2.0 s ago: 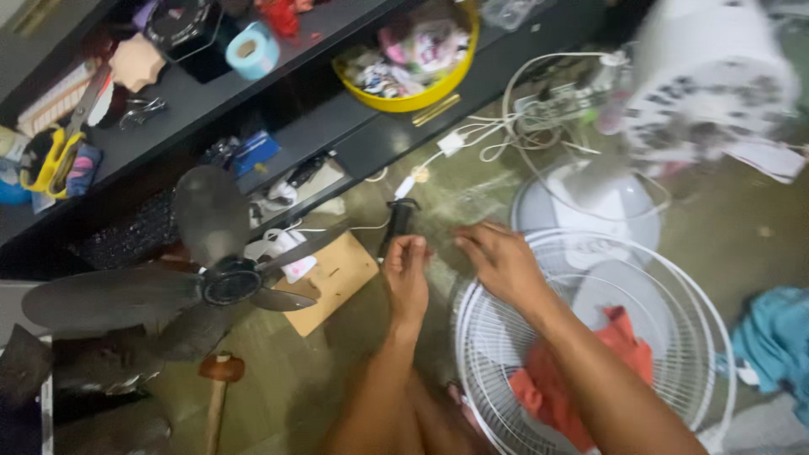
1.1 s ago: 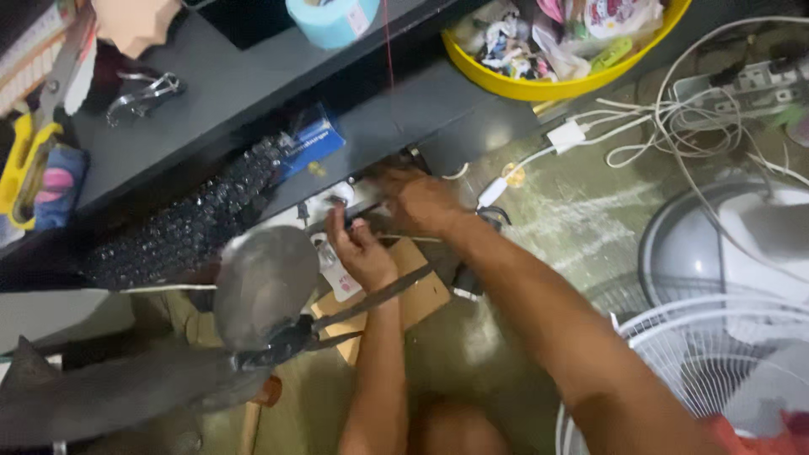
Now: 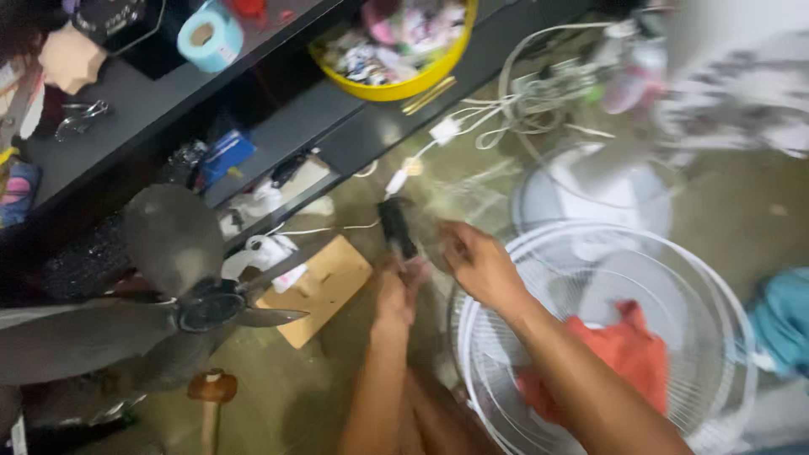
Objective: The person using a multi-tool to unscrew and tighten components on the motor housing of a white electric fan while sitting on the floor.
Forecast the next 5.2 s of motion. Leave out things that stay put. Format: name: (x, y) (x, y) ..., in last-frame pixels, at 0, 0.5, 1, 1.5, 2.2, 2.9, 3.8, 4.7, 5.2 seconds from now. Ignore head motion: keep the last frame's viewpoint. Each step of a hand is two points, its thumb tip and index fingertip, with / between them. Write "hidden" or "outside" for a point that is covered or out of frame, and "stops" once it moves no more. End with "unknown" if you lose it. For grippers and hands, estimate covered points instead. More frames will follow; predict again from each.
silver folding multi-tool: (399, 257) (672, 426) outside outside (733, 453) outside outside outside outside
left hand: (396, 258)/(398, 256) (658, 419)/(658, 393) outside/(729, 432) outside/(725, 414) outside/(739, 416) outside/(755, 419) outside/(771, 437) outside/(744, 453) outside
right hand: (443, 246)/(440, 221) outside/(711, 441) outside outside outside outside outside outside outside

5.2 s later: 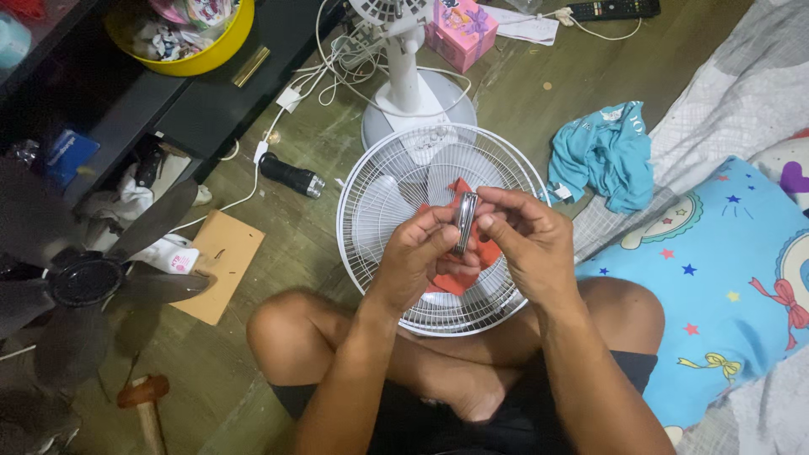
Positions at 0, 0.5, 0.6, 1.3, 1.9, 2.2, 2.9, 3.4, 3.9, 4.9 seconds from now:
silver folding multi-tool: (465, 221) (462, 216) (462, 216) (460, 215) (459, 217) (469, 219) (464, 218) (451, 228) (429, 204) (472, 127)
left hand: (453, 228)/(471, 216) (452, 222)/(467, 217) (449, 220)/(462, 218) (463, 228)/(460, 207) (469, 231)/(456, 210) (459, 229)/(459, 217) (467, 236)/(465, 209) (457, 231)/(457, 206) (424, 206)/(420, 188) (390, 81)/(393, 52)
right hand: (485, 221)/(485, 195) (481, 215)/(477, 189) (479, 215)/(474, 187) (478, 216)/(468, 191) (478, 215)/(469, 192) (484, 209)/(474, 192) (477, 218)/(467, 198) (464, 218)/(463, 207) (481, 200)/(486, 183) (475, 126)/(473, 110)

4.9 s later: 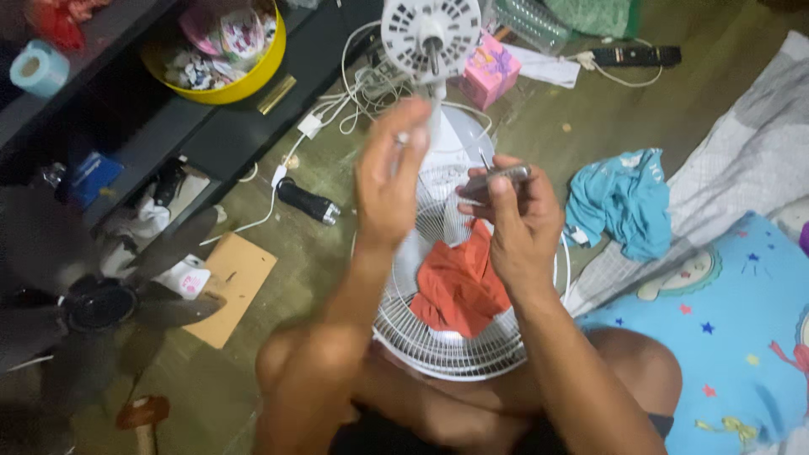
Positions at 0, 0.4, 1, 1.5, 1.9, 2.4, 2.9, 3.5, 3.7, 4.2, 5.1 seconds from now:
silver folding multi-tool: (497, 181) (494, 71) (470, 32) (454, 35) (443, 38) (442, 31) (441, 20) (457, 37) (451, 40) (441, 44) (436, 39)
white electric fan body with motor housing: (431, 33) (437, 17) stops
left hand: (419, 137)/(423, 108) outside outside outside outside outside outside outside outside outside outside
right hand: (501, 182)/(498, 163) (484, 76)/(488, 56) (460, 40)/(476, 22) (449, 51)/(468, 26) (439, 61)/(456, 32) (438, 53)/(449, 19) (435, 40)/(453, 11) (469, 25)/(470, 46) (463, 23)/(458, 40) (461, 20)/(460, 39) (451, 14)/(460, 36)

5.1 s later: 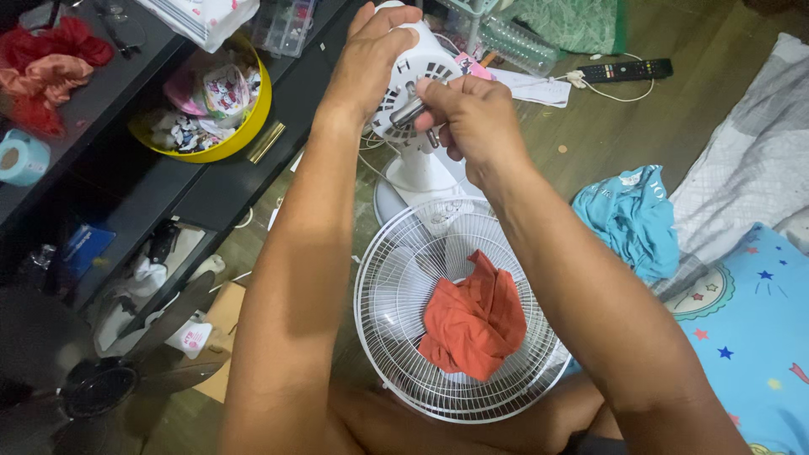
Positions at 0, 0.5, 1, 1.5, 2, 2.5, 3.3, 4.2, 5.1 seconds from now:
silver folding multi-tool: (411, 110) (420, 102) (416, 91) (431, 97) (461, 140) (449, 132) (453, 97) (441, 109) (455, 123)
left hand: (406, 40)/(416, 17) (408, 39)/(416, 16) (410, 37)/(419, 17) (407, 40)/(416, 20) (404, 34)/(414, 22) (405, 32)/(418, 18) (407, 33)/(418, 21) (413, 36)/(412, 36) (406, 25)/(408, 28)
right hand: (423, 84)/(435, 104) (422, 73)/(425, 104) (403, 83)/(428, 100) (441, 68)/(437, 81) (463, 136)/(459, 131) (454, 122)/(440, 127) (443, 95)/(461, 104) (445, 119)/(458, 101) (462, 109)/(451, 120)

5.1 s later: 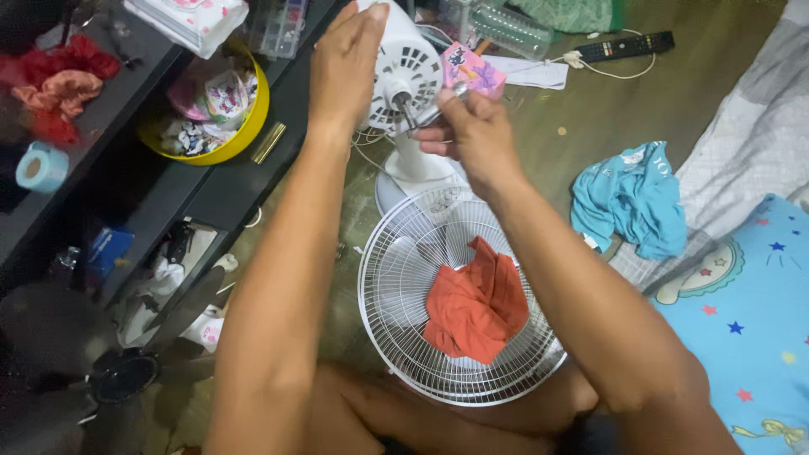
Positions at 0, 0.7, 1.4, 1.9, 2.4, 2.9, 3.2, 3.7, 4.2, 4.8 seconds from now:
silver folding multi-tool: (439, 106) (431, 103) (434, 93) (433, 94) (433, 92) (431, 89) (430, 87) (429, 90) (422, 98) (455, 212)
white electric fan body with motor housing: (397, 72) (401, 71) (405, 68) (404, 70) (403, 69) (400, 68) (400, 69) (397, 66) (396, 67) (382, 58)
left hand: (380, 10)/(386, 14) (388, 33)/(391, 20) (388, 26)/(390, 11) (388, 27)/(391, 11) (386, 28)/(389, 15) (383, 31)/(389, 17) (383, 30)/(390, 17) (382, 34)/(389, 24) (385, 32)/(395, 23) (399, 220)/(405, 200)
right hand: (444, 92)/(435, 104) (428, 86)/(427, 101) (430, 87)/(424, 92) (430, 85)/(422, 95) (423, 85)/(424, 96) (420, 79)/(417, 90) (415, 86)/(418, 89) (413, 94)/(427, 89) (440, 119)/(434, 95) (466, 208)/(467, 195)

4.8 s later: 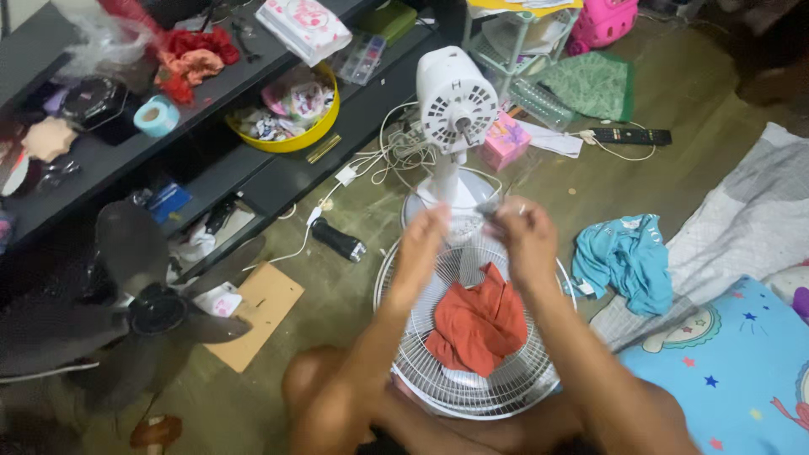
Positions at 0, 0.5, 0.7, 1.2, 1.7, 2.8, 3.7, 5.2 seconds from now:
silver folding multi-tool: (496, 215) (448, 300) (435, 305) (433, 290) (435, 296) (448, 303) (331, 261) (309, 245)
left hand: (446, 214)/(452, 202) (437, 297)/(442, 299) (434, 303)/(435, 304) (427, 285)/(429, 286) (430, 287)/(433, 280) (445, 305)/(449, 286) (318, 266)/(325, 270) (232, 227)/(211, 219)
right hand: (507, 211)/(507, 203) (447, 310)/(455, 293) (435, 320)/(434, 292) (432, 307)/(437, 270) (431, 313)/(444, 282) (451, 284)/(453, 276) (333, 268)/(328, 252) (279, 217)/(272, 197)

